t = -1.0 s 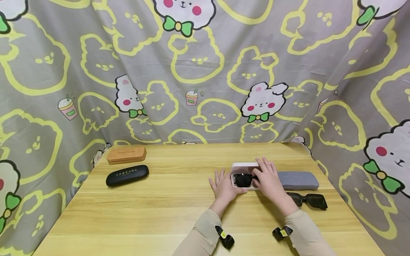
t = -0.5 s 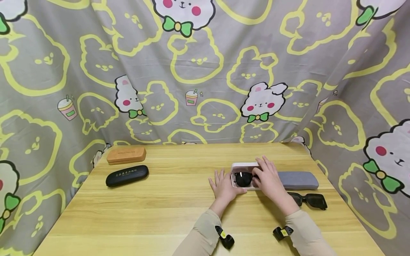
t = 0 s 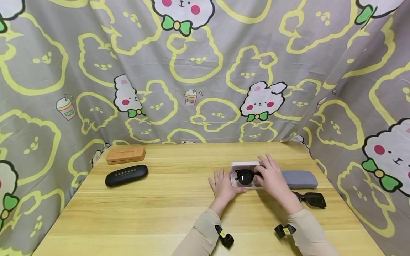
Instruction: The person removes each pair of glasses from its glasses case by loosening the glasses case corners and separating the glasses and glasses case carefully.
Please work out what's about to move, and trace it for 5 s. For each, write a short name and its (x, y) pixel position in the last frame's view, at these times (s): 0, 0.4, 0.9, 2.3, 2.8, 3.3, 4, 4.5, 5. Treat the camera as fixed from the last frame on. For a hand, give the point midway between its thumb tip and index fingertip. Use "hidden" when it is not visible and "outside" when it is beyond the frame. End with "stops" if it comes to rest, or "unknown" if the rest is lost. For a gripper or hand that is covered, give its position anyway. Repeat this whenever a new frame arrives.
round-lens black sunglasses: (254, 176) (256, 175) (257, 174) (257, 191) (256, 196) stops
right hand: (257, 176) (260, 175) (262, 174) (263, 190) (261, 195) stops

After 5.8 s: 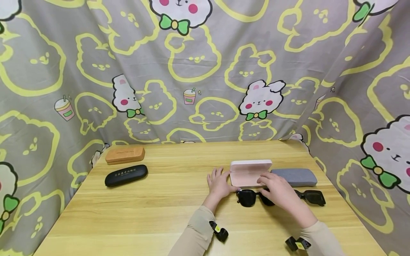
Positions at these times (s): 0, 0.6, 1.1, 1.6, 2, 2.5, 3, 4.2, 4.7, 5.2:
right hand: (260, 188) (264, 180) (266, 175) (264, 165) (262, 161) (259, 158) (257, 158) (255, 163) stops

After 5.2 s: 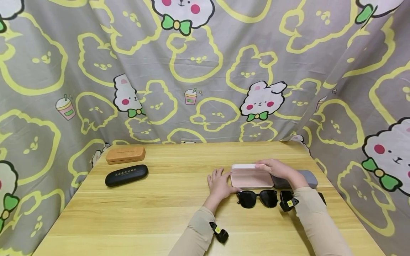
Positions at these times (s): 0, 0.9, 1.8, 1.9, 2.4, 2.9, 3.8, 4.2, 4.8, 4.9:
right hand: (255, 166) (257, 168) (257, 171) (257, 171) (257, 172) (257, 174) (257, 177) stops

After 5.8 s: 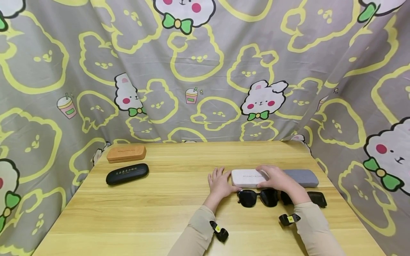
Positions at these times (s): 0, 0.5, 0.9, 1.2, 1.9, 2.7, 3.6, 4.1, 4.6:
left hand: (237, 181) (236, 181) (234, 178) (229, 174) (218, 165) (191, 162) (160, 160) (145, 159) (133, 162)
right hand: (257, 179) (257, 177) (258, 173) (259, 170) (255, 165) (239, 168) (206, 173) (186, 174) (168, 175)

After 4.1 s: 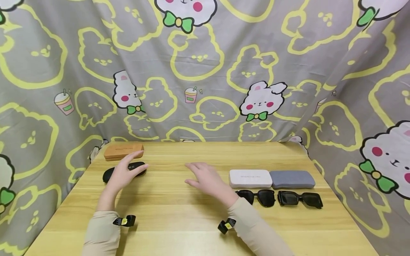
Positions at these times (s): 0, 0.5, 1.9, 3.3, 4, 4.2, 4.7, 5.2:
black glasses case with gold lettering: (127, 170) (127, 170) (127, 170) (125, 170) (126, 169) (127, 166) (131, 162) (137, 161)
left hand: (144, 158) (131, 161) (113, 171) (112, 175) (115, 175) (117, 173) (120, 170) (126, 168)
right hand: (184, 173) (167, 174) (145, 173) unknown

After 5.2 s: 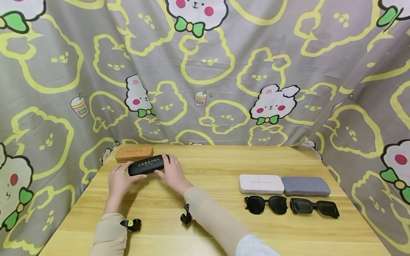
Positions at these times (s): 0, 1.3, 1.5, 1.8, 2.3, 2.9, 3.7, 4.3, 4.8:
black glasses case with gold lettering: (148, 164) (166, 163) (168, 163) (172, 163) (179, 162) (189, 163) (204, 167) (209, 170) (213, 173)
left hand: (136, 170) (155, 168) (157, 167) (160, 167) (167, 166) (178, 166) (192, 168) (199, 172) (203, 175)
right hand: (158, 162) (174, 163) (176, 162) (179, 163) (186, 162) (197, 163) (211, 167) (218, 172) (223, 175)

